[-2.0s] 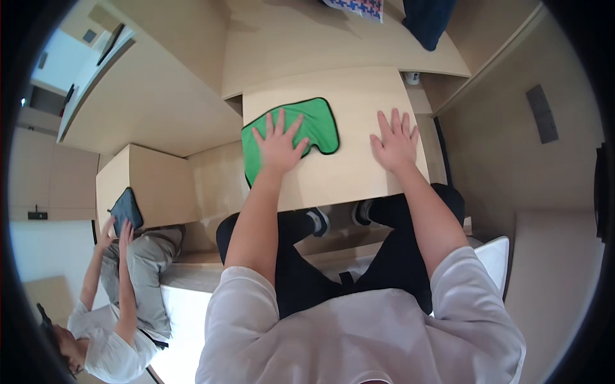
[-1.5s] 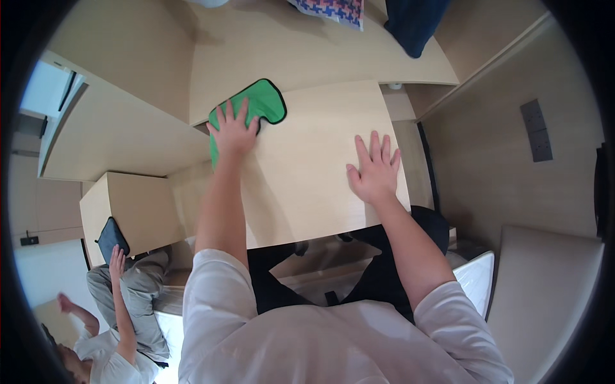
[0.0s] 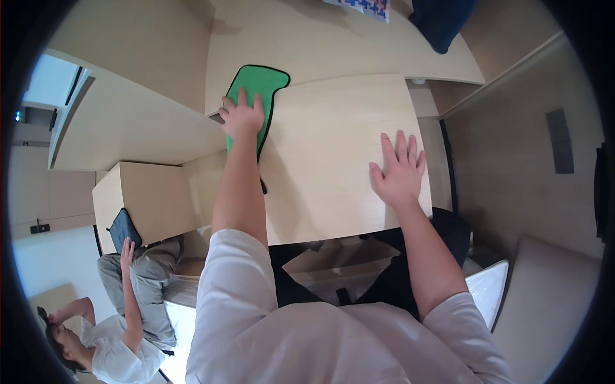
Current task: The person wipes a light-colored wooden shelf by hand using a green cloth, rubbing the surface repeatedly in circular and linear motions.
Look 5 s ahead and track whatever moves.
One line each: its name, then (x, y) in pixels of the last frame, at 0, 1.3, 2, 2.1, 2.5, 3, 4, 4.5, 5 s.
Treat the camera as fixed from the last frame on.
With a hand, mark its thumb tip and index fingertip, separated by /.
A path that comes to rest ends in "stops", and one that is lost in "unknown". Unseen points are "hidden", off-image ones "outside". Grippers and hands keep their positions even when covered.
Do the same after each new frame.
green cloth with black trim: (251, 106) (260, 128) (280, 201) (282, 207) (270, 181) (247, 111) (274, 199) (259, 113) (280, 154)
left hand: (258, 97)/(239, 89) (278, 102)/(258, 85) (298, 190)/(274, 170) (301, 197)/(278, 177) (291, 161)/(268, 140) (261, 85)/(242, 73) (298, 190)/(277, 167) (269, 87)/(247, 74) (306, 141)/(283, 118)
right hand: (376, 166)/(386, 136) (375, 164)/(388, 136) (377, 154)/(390, 128) (378, 154)/(391, 128) (379, 158)/(392, 133) (377, 170)/(391, 142) (380, 160)/(393, 136) unknown

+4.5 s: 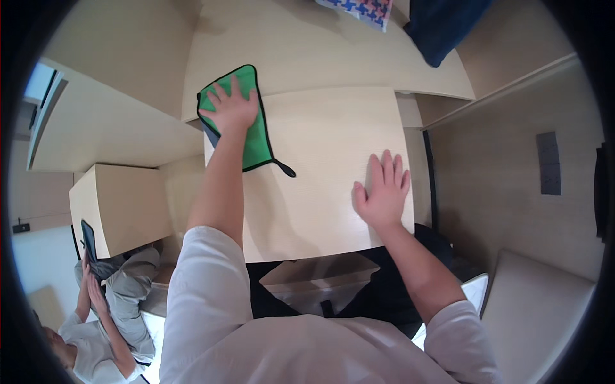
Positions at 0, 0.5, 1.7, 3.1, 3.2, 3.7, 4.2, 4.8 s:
green cloth with black trim: (235, 120) (255, 166) (281, 120) (255, 113) (246, 106) (304, 152) (354, 205) (237, 126)
left hand: (247, 93)/(225, 77) (283, 153)/(260, 128) (297, 102)/(285, 93) (243, 201)/(211, 186) (243, 202)/(212, 187) (238, 195)/(206, 182) (235, 197)/(206, 184) (241, 207)/(208, 193)

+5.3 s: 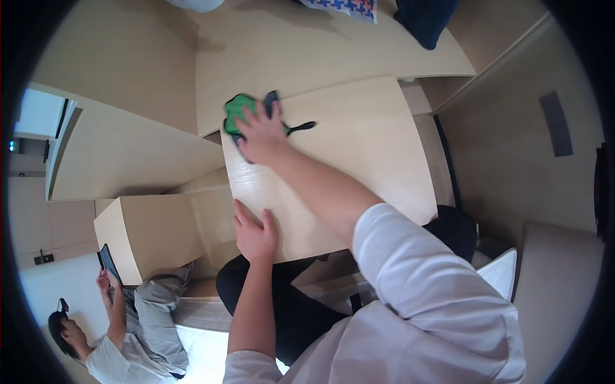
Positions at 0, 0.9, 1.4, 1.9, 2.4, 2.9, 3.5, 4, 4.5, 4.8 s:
green cloth with black trim: (253, 122) (395, 172) (281, 196) (243, 128) (257, 203) (371, 199) (389, 101) (263, 141) (334, 175) (409, 163)
left hand: (267, 211)/(234, 201) (264, 200)/(234, 193) (254, 211)/(250, 218) (260, 215)/(258, 223) (245, 219)/(229, 211) (255, 205)/(243, 205) (256, 210)/(246, 218) (258, 205)/(247, 210) (257, 208)/(244, 211) (257, 213)/(248, 217)
right hand: (242, 138)/(241, 116) (372, 199)/(381, 166) (268, 213)/(261, 188) (229, 138)/(226, 114) (252, 218)/(243, 195) (352, 207)/(361, 176) (371, 98)/(383, 77) (247, 149)/(249, 121) (321, 187)/(320, 154) (391, 167)/(396, 141)

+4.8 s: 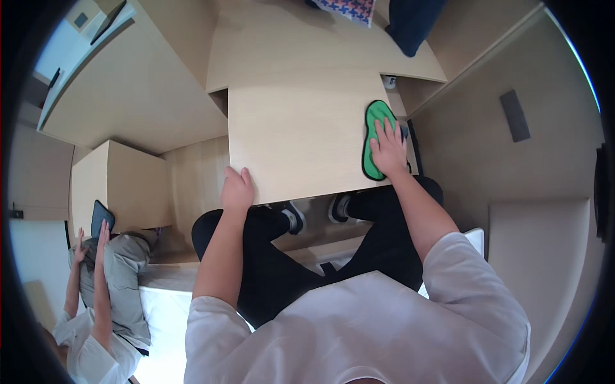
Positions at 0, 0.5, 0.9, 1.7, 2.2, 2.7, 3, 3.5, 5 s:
green cloth with black trim: (382, 140) (288, 129) (232, 95) (353, 86) (345, 150) (255, 117) (241, 98) (260, 170) (269, 116)
left hand: (245, 169)/(234, 175) (245, 168)/(236, 176) (246, 170)/(238, 178) (238, 168)/(231, 179) (242, 163)/(231, 174) (245, 166)/(238, 176) (247, 168)/(241, 178) (246, 169)/(228, 160) (285, 111)/(267, 92)
right hand: (367, 142)/(373, 122) (273, 137)/(277, 112) (218, 103)/(224, 83) (337, 88)/(342, 70) (329, 163)/(333, 134) (243, 129)/(244, 102) (228, 105)/(231, 83) (252, 186)/(249, 160) (359, 144)/(377, 124)

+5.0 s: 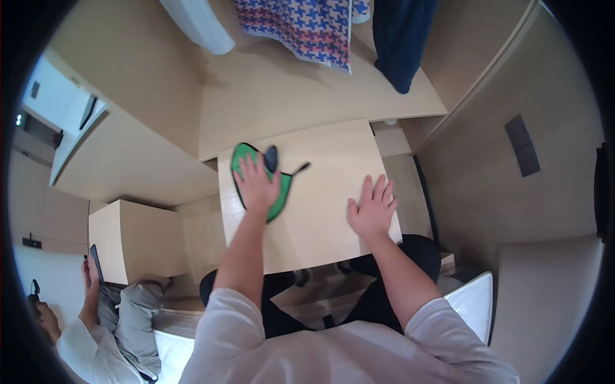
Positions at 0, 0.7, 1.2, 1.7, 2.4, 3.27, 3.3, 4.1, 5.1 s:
green cloth with black trim: (260, 180) (291, 225) (307, 149) (356, 226) (359, 150) (333, 241) (323, 242) (234, 157) (249, 227)
left hand: (276, 173)/(257, 155) (308, 225)/(296, 197) (320, 144)/(309, 122) (372, 236)/(369, 208) (376, 153)/(368, 127) (355, 251)/(351, 224) (344, 252)/(338, 226) (239, 141)/(220, 137) (262, 218)/(242, 198)
right hand: (352, 202)/(371, 178) (361, 193)/(381, 177) (356, 199)/(378, 182) (376, 179)/(389, 178) (379, 173)/(392, 166) (366, 191)/(379, 173) (362, 197)/(376, 176) (333, 191)/(349, 164) (343, 185)/(344, 160)

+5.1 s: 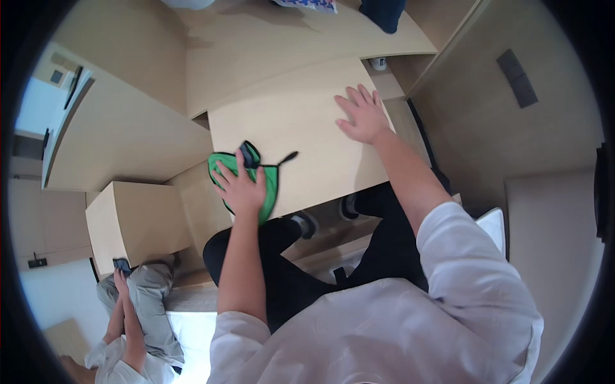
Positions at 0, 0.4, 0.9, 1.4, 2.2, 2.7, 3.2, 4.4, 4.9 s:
green cloth with black trim: (246, 181) (218, 122) (246, 160) (246, 177) (236, 118) (264, 192) (233, 124) (250, 198) (221, 121)
left hand: (258, 170)/(235, 153) (226, 108)/(211, 103) (260, 155)/(241, 136) (261, 167)/(238, 149) (231, 115)/(219, 108) (278, 191)/(250, 174) (232, 108)/(210, 106) (255, 189)/(225, 179) (219, 107)/(201, 104)

